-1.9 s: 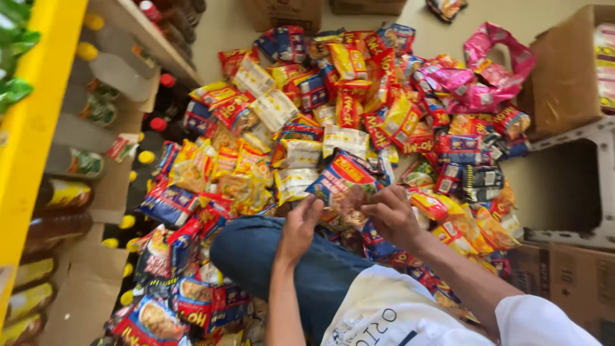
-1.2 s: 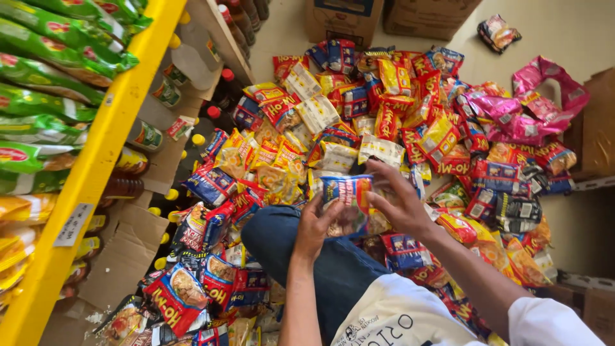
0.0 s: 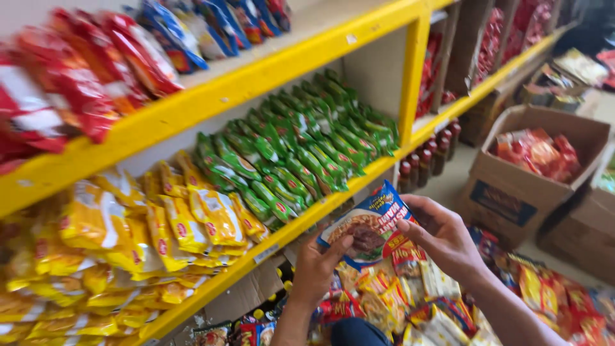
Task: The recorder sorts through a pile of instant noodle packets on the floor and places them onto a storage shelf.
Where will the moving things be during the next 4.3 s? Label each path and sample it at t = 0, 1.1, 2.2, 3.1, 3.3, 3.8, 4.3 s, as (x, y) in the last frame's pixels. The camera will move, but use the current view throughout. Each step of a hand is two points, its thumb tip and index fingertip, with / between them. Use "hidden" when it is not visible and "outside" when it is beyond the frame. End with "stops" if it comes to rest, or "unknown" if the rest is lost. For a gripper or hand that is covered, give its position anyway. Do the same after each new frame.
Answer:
blue instant noodle packet: (368, 229) outside (287, 13) (279, 18) (279, 18) (279, 18) hidden
left hand: (349, 239)/(352, 225) (252, 31)/(237, 0) (265, 5)/outside outside outside (138, 209)/(133, 190) outside/(187, 345)
right hand: (403, 225)/(397, 204) outside (294, 14)/(288, 4) (303, 2)/outside outside (294, 18)/(290, 23) (280, 213)/(267, 218)

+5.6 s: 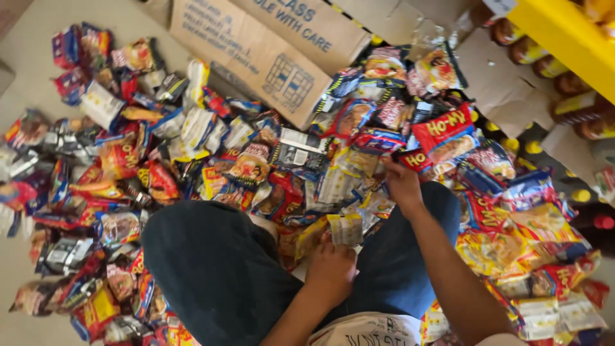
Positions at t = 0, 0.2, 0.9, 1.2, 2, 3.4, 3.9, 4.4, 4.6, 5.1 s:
blue instant noodle packet: (232, 196) (232, 196) (232, 196) (232, 196) (232, 196) (232, 196) (232, 196) (232, 196) (232, 196) (210, 195)
red and navy noodle packet: (380, 141) (380, 141) (367, 155) hidden hidden hidden hidden hidden hidden hidden
yellow noodle packet: (354, 161) (354, 161) (335, 164) (347, 161) hidden hidden (274, 189) stops
left hand: (357, 274)/(351, 259) (358, 277)/(351, 260) (363, 276)/(357, 259) (360, 272)/(352, 256) (229, 239)/(230, 231) (292, 279)/(285, 273) (253, 252)/(243, 247) (221, 220)/(204, 212) (221, 208)/(202, 200) (195, 198)/(202, 196)
right hand: (388, 174)/(385, 167) (375, 163)/(373, 159) (365, 192)/(362, 178) (380, 182)/(377, 174) (379, 186)/(377, 160) (382, 181)/(379, 168) (345, 175)/(355, 150) (354, 176)/(367, 151) (356, 180)/(368, 155) (395, 173)/(395, 161)

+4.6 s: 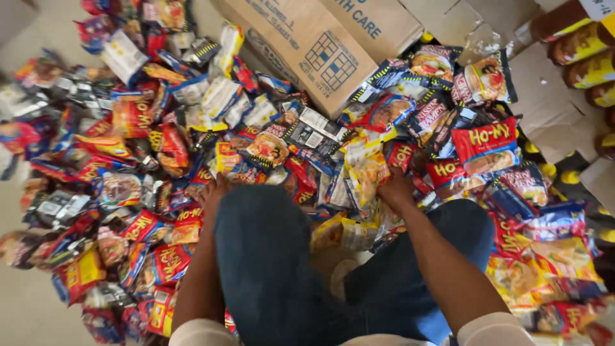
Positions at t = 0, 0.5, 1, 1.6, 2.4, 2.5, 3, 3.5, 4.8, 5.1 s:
blue instant noodle packet: (245, 175) (236, 171) (274, 172) (406, 164) outside outside hidden outside hidden hidden
left hand: (237, 187)/(218, 174) (219, 171)/(224, 170) (250, 160)/(259, 136) (374, 174)/(369, 125) outside outside unknown
right hand: (377, 189)/(392, 168) (422, 191)/(423, 180) (306, 182)/(317, 159) (422, 198)/(446, 179) outside outside unknown

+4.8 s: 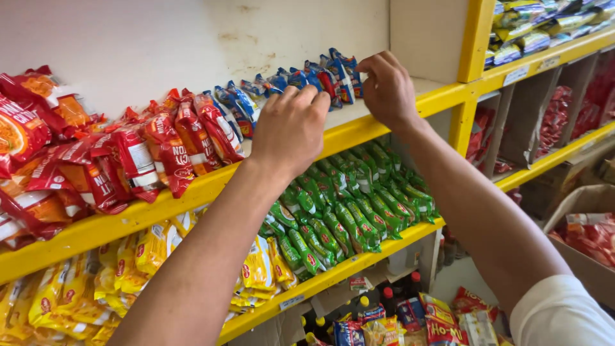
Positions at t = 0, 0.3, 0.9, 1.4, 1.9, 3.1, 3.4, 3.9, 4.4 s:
left hand: (317, 115)/(320, 111) (294, 163)/(297, 150) outside outside outside outside outside outside outside
right hand: (374, 74)/(361, 69) (340, 137)/(332, 134) outside outside outside outside outside outside outside

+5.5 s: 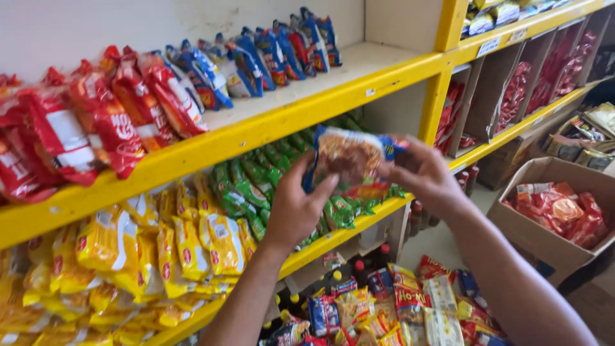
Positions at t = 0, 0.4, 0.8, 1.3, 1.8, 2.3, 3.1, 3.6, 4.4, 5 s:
blue instant noodle packet: (354, 161) outside (341, 27) (338, 33) (337, 38) (337, 38) hidden hidden hidden hidden
left hand: (334, 178)/(326, 156) (338, 8)/outside (317, 44)/(312, 16) (317, 41)/(312, 11) (324, 37)/(314, 12) (320, 72)/(305, 67) outside outside outside outside
right hand: (383, 170)/(378, 147) (385, 1)/outside (342, 26)/(355, 7) (338, 32)/(333, 19) (363, 16)/outside (358, 22)/(347, 6) outside outside outside outside

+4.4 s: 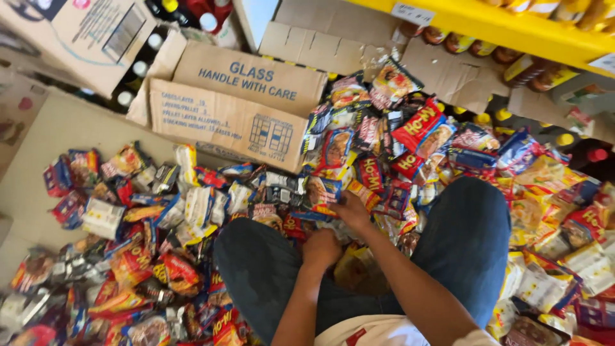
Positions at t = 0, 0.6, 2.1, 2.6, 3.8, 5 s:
blue instant noodle packet: (324, 194) (335, 187) (495, 144) outside hidden hidden
left hand: (335, 244)/(332, 242) (320, 190)/(322, 190) (478, 146)/(476, 130) outside unknown
right hand: (330, 206)/(335, 201) (355, 191)/(347, 180) (502, 160)/(493, 138) outside unknown

